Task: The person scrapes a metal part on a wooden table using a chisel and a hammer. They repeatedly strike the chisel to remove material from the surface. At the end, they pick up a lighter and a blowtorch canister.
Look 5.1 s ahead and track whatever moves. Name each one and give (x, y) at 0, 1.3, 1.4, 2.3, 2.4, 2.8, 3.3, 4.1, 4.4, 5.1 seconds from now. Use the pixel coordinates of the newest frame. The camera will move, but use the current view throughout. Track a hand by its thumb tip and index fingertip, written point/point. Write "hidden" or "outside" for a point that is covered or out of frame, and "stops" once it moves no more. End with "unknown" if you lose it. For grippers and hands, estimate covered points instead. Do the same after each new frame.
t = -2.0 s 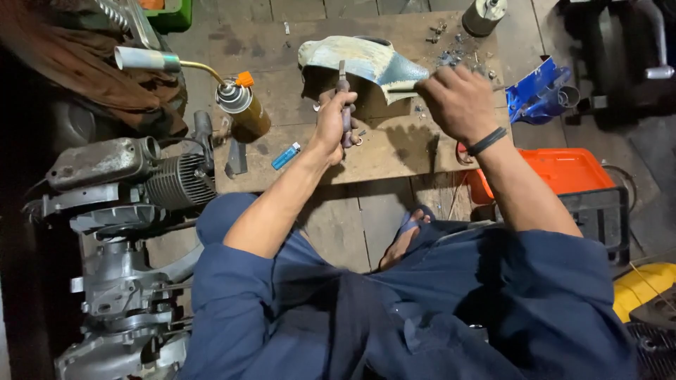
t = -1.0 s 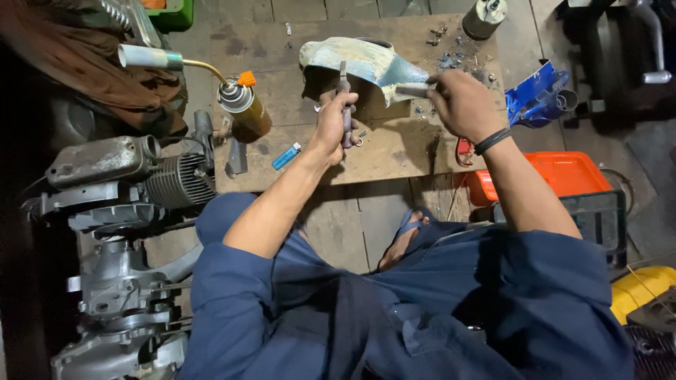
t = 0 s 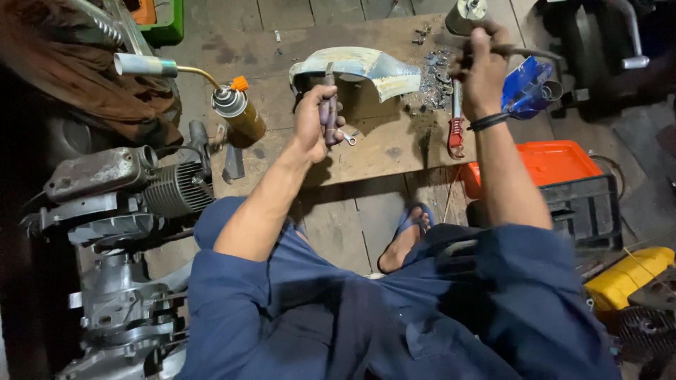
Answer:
long flat metal chisel: (496, 49) (429, 97) (432, 98) (425, 101) (424, 103) (421, 103) (420, 102) (390, 88) (393, 96) (431, 81)
left hand: (333, 89)/(334, 101) (342, 102)/(334, 104) (341, 101)/(333, 103) (341, 99)/(335, 105) (343, 96)/(339, 110) (341, 102)/(333, 104) stops
right hand: (476, 31)/(473, 25) (416, 87)/(412, 101) (419, 88)/(415, 100) (414, 93)/(409, 105) (411, 94)/(408, 105) (409, 94)/(407, 107) (407, 94)/(403, 106) (373, 99)/(384, 101) (374, 105)/(380, 102) (402, 89)/(406, 93)

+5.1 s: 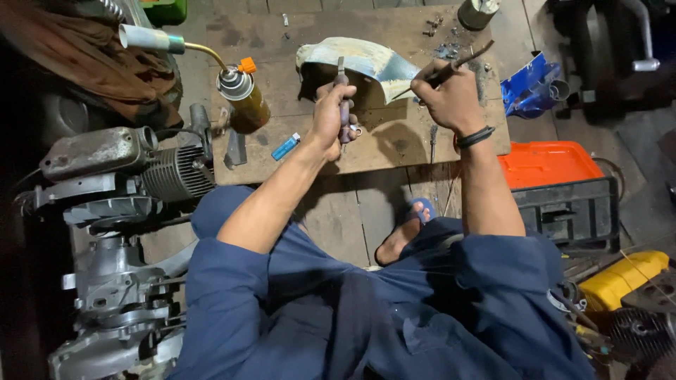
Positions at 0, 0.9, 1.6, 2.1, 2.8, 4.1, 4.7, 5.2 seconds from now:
white and blue metal handlebar cover: (355, 62) (354, 61) (357, 65) (359, 82) stops
pliers with grey-purple handles: (343, 100) (343, 100) (341, 103) (340, 123) (335, 126) (335, 130) stops
long flat metal chisel: (444, 73) (419, 80) (461, 71) (462, 123) (457, 123) (461, 121) (455, 121) (462, 122)
left hand: (353, 90)/(344, 90) (353, 90)/(343, 91) (352, 96)/(340, 93) (352, 125)/(340, 115) (346, 133)/(335, 123) (344, 135)/(334, 128) stops
right hand: (414, 80)/(418, 84) (395, 94)/(401, 100) (426, 77)/(429, 74) (454, 110)/(443, 117) (447, 112)/(436, 119) (454, 110)/(443, 117) (447, 110)/(438, 117) (453, 112)/(444, 118)

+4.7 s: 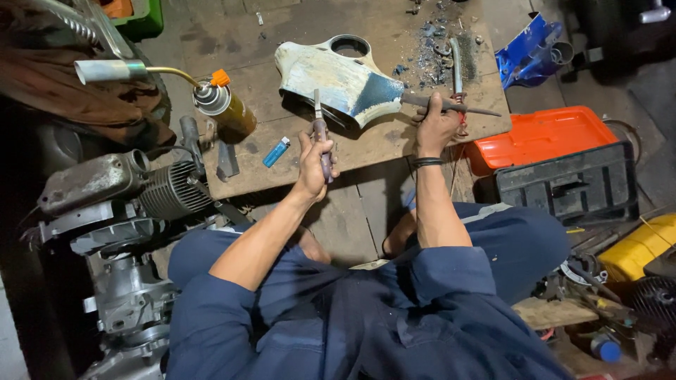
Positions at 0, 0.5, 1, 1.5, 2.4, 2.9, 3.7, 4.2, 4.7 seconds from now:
pliers with grey-purple handles: (321, 134) (321, 134) (322, 136) (326, 148) stops
long flat metal chisel: (449, 106) (456, 106) (450, 108) (446, 120) (412, 142) (403, 147) (404, 145) (408, 141) (413, 136)
left hand: (332, 142)/(321, 136) (334, 142)/(321, 133) (333, 143)/(322, 136) (336, 158)/(322, 142) (334, 154)/(327, 143) (334, 154)/(328, 146) (333, 156)/(327, 147) stops
right hand: (439, 95)/(431, 104) (446, 96)/(437, 104) (438, 98)/(432, 106) (434, 101)/(436, 102) (406, 133)/(410, 126) (396, 143)/(405, 135) (399, 139)/(405, 131) (401, 132)/(407, 129) (407, 121)/(412, 119)

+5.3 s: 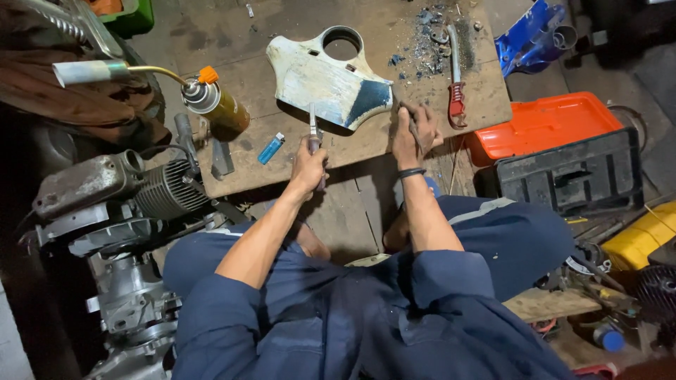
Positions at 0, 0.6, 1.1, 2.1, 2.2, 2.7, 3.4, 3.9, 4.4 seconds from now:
long flat metal chisel: (410, 125) (412, 126) (411, 129) (413, 124) (414, 123) (417, 108) (419, 125) (412, 125) (415, 117)
left hand: (326, 156)/(321, 143) (325, 156)/(320, 143) (325, 155)/(320, 142) (325, 154)/(321, 144) (325, 155)/(321, 144) (325, 154)/(319, 141) (328, 139)/(323, 129) stops
right hand: (404, 106)/(406, 106) (408, 107)/(407, 111) (412, 115)/(407, 120) (409, 109)/(409, 112) (407, 107)/(407, 110) (411, 92)/(408, 100) (427, 111)/(414, 109) (419, 109)/(402, 107) (419, 97)/(405, 98)

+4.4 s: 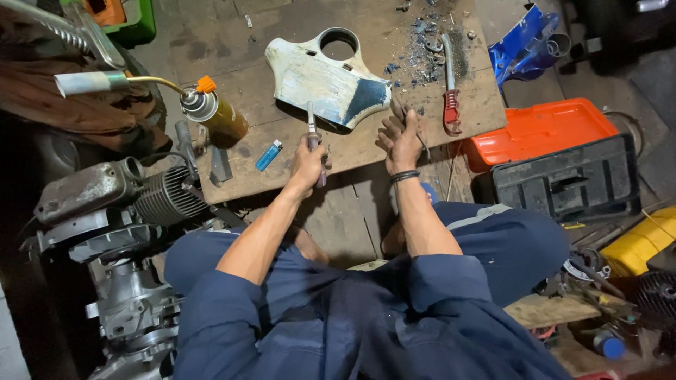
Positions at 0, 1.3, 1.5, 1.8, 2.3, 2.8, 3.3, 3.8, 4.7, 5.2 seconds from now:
long flat metal chisel: (411, 125) (434, 98) (432, 94) (430, 89) (427, 88) (428, 88) (430, 83) (429, 79) (427, 85) (422, 85)
left hand: (326, 151)/(322, 141) (320, 134)/(315, 132) stops
right hand: (415, 106)/(402, 106) (429, 90)/(431, 95) (424, 88)/(428, 92) (428, 86)/(432, 91) (419, 78)/(424, 83) (419, 80)/(423, 85) (423, 72)/(425, 80) (418, 72)/(421, 77) (417, 79)/(420, 83) (414, 77)/(418, 81)

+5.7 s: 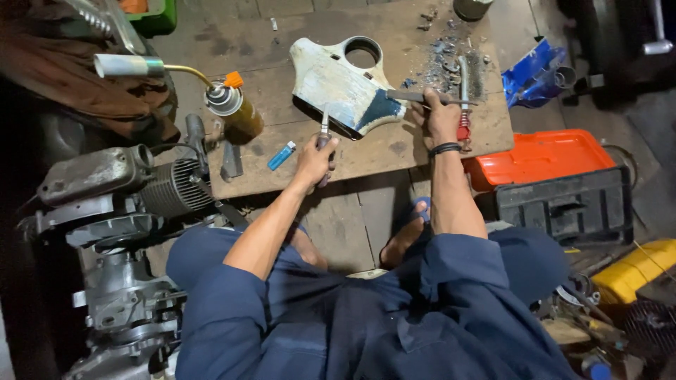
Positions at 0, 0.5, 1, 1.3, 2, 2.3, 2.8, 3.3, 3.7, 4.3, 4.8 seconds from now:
long flat metal chisel: (430, 99) (439, 106) (444, 111) (437, 108) (442, 111) (435, 112) (438, 115) (438, 116) stops
right hand: (424, 89)/(429, 93) (433, 96)/(437, 101) (435, 104)/(440, 107) (432, 100)/(436, 102) (437, 103)/(440, 105) (429, 105)/(432, 108) (428, 110)/(431, 112) (433, 109)/(437, 110) (432, 108)/(433, 110) (426, 108)/(431, 109) (425, 110)/(429, 110)

